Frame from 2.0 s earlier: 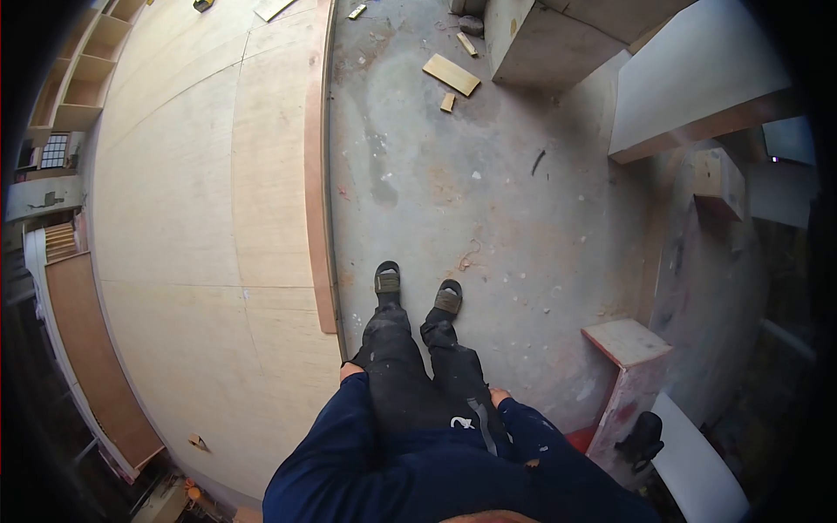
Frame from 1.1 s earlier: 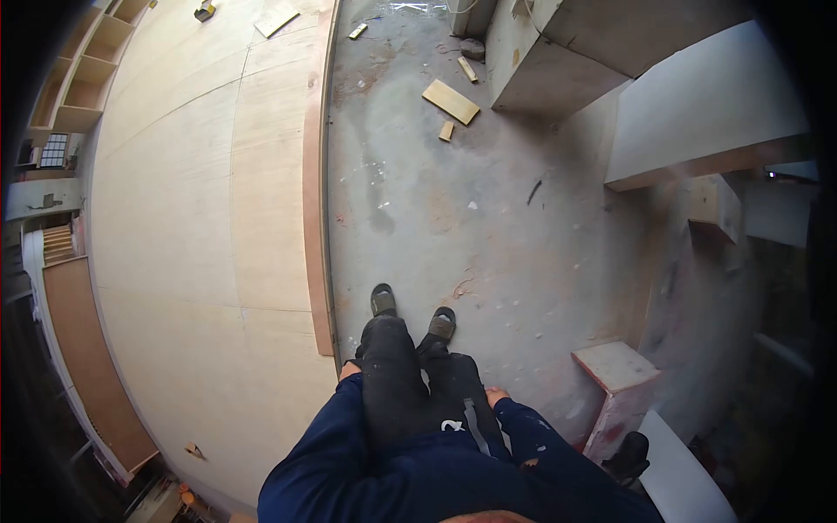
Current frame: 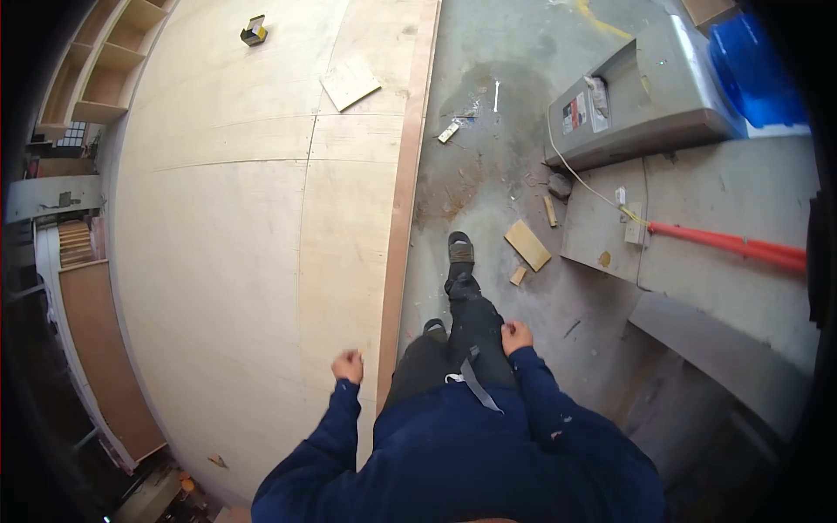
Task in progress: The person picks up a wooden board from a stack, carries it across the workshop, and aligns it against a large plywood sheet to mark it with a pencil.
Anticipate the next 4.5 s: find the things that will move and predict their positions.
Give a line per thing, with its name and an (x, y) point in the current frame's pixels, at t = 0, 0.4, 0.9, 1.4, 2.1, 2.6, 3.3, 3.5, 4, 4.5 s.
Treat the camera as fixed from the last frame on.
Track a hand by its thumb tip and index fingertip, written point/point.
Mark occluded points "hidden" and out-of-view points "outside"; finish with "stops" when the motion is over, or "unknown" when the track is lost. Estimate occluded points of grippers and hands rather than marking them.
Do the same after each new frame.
yellow pencil: hidden (346, 119) (384, 41) hidden hidden hidden hidden hidden hidden hidden
left hand: (358, 352)/(357, 354) (332, 125)/(334, 124) (308, 39)/(310, 35) outside outside outside outside outside outside outside
right hand: (504, 324)/(507, 324) (366, 125)/(362, 119) (397, 30)/(383, 35) (385, 87)/(380, 90) outside (419, 8)/(436, 8) stops

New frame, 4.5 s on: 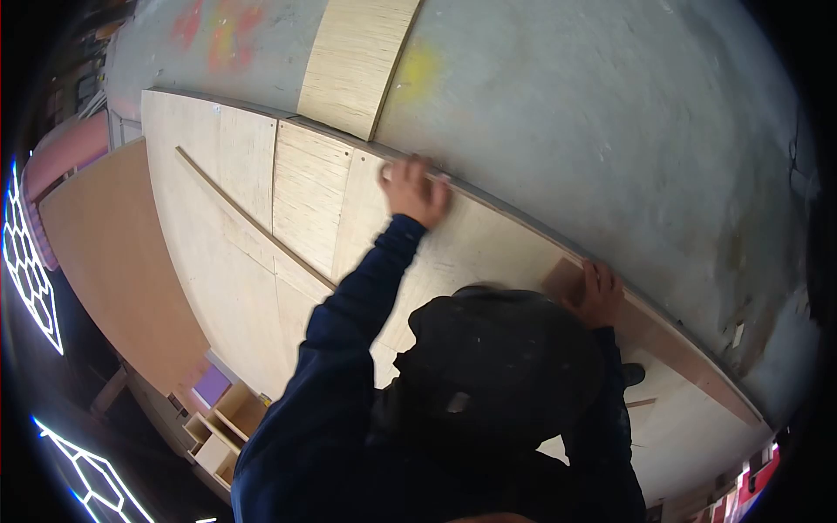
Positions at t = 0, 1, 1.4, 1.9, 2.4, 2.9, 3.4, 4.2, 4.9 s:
long reddish-brown wooden strip: (693, 362) (693, 362) (693, 362) (693, 362) (693, 362) (693, 362) (693, 362) (693, 362) (437, 208)
left hand: (443, 179)/(428, 159) (374, 152)/(358, 145) (368, 150)/(352, 144) (366, 149)/(351, 143) (364, 148)/(351, 142) (364, 150)/(351, 142) (362, 146)/(356, 144) (425, 254)/(420, 256) (426, 245)/(366, 222)
right hand: (568, 299)/(587, 261) (568, 300)/(588, 262) (570, 293)/(589, 262) (585, 278)/(589, 261) (592, 275)/(588, 261) (588, 283)/(586, 266) (571, 302)/(589, 265) (604, 310)/(617, 298) (614, 330)/(622, 317)

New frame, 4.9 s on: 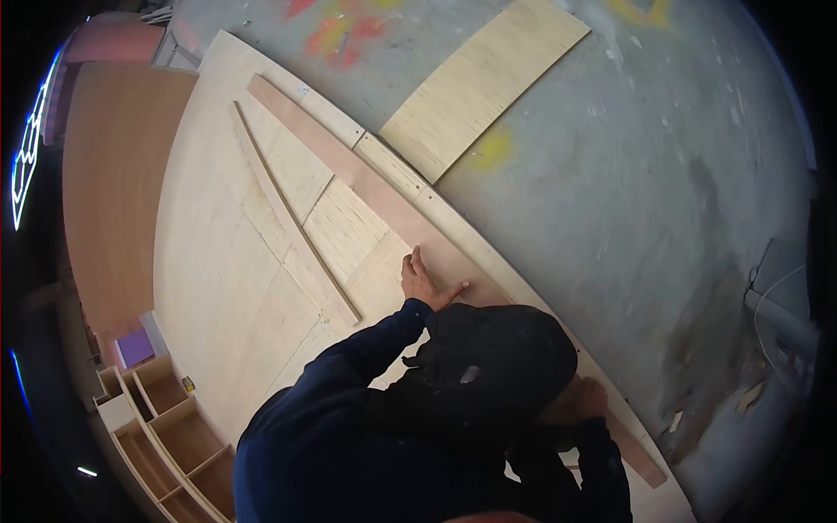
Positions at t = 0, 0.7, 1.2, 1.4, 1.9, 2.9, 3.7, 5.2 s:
long reddish-brown wooden strip: (446, 263) (378, 190) (394, 205) (420, 227) (442, 232) (404, 227) (375, 178) (317, 139)
left hand: (463, 281)/(419, 247) (442, 231)/(390, 215) (410, 192)/(365, 183) (416, 191)/(362, 187) unknown
right hand: (577, 390)/(586, 380) (541, 343)/(551, 331) (537, 340)/(544, 333) (538, 353)/(550, 341) (560, 392)/(583, 372) (583, 414)/(610, 394) (586, 408)/(615, 384) (671, 99)/(663, 96)

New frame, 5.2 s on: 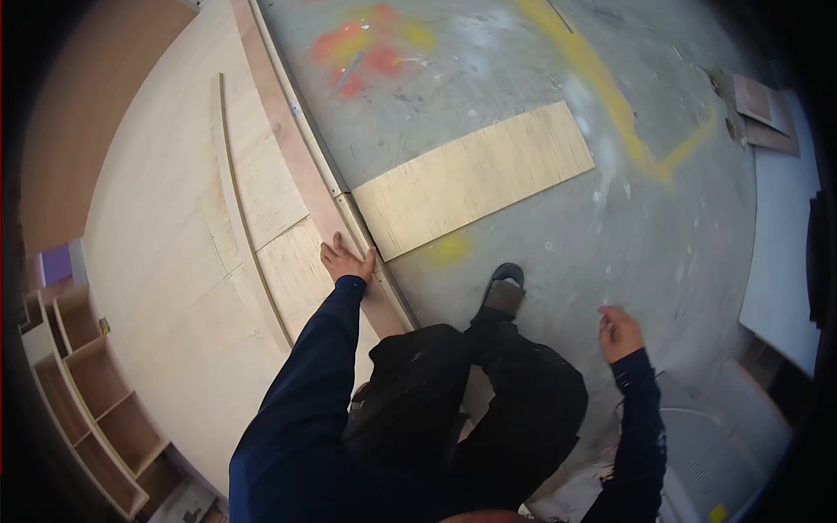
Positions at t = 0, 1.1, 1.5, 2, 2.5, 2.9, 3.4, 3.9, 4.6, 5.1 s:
long reddish-brown wooden strip: (290, 144) (301, 138) (295, 122) (295, 122) (285, 127) (319, 178) (315, 178) (313, 176) (315, 167) (316, 160)
left hand: (372, 250)/(335, 232) (377, 300)/(370, 316) (382, 284)/(381, 307) (383, 181)/(366, 207) (348, 198)/(294, 221) (355, 211)/(323, 231) (350, 261)/(336, 266) (392, 310)/(365, 314) (415, 316)/(379, 333) (391, 328)/(378, 335)
right hand: (605, 324)/(602, 314) outside/(552, 8) outside outside (242, 23)/(228, 33) (269, 16)/(238, 35) (267, 15)/(241, 35) (257, 16)/(241, 35) (253, 23)/(245, 33) (253, 24)/(243, 33)

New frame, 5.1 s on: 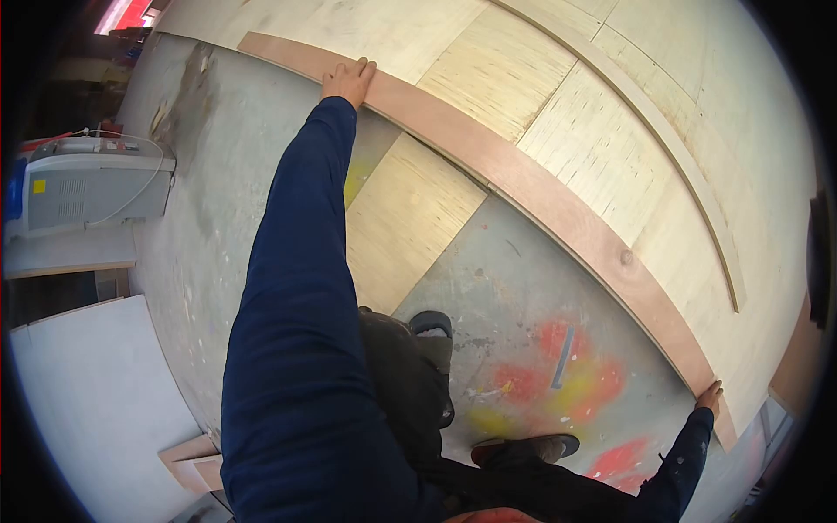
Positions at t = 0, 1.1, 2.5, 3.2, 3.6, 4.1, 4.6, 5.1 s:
long reddish-brown wooden strip: (586, 230) (583, 227) (592, 224) (547, 196) (560, 214) (584, 224) (562, 202) (570, 213)
left hand: (358, 79)/(370, 62) (369, 75)/(368, 69) (387, 121)/(413, 76) (399, 120)/(416, 83) (402, 124)/(421, 86) (404, 109)/(416, 84) (404, 108)/(415, 85) (387, 99)/(359, 100)
right hand: (710, 396)/(720, 379) (706, 384)/(715, 375) (712, 395)/(717, 385) (710, 391)/(722, 373) (686, 396)/(722, 372) (700, 345)/(720, 332) (614, 286)/(636, 256) (617, 287)/(635, 256)

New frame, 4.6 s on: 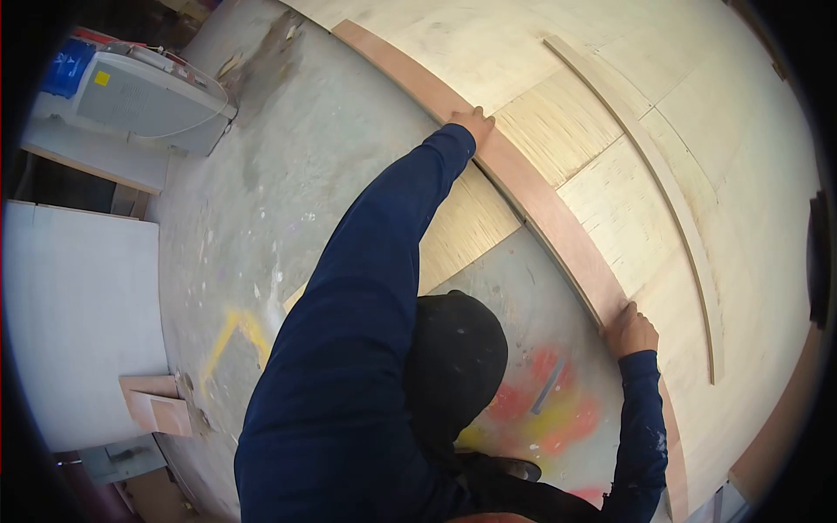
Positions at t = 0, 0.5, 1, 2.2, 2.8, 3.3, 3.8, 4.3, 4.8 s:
long reddish-brown wooden strip: (579, 254) (583, 263) (585, 278) (591, 292) stops
yellow pencil: hidden hidden hidden hidden (580, 283) (512, 270) (457, 176) hidden hidden
left hand: (475, 134)/(489, 117) (463, 122)/(437, 114) (459, 125)/(437, 117) (578, 280)/(566, 243) (578, 287)/(574, 278) (506, 266)/(514, 267) (466, 171)/(462, 176) (464, 147)/(461, 146) (531, 226)/(530, 221)
right hand: (609, 327)/(633, 307) (611, 329)/(632, 306) (611, 325)/(631, 306) (613, 301)/(629, 281) (592, 267)/(583, 247) (535, 195)/(513, 179) (565, 224)/(514, 178) (546, 193)/(515, 179) (551, 197)/(516, 181)

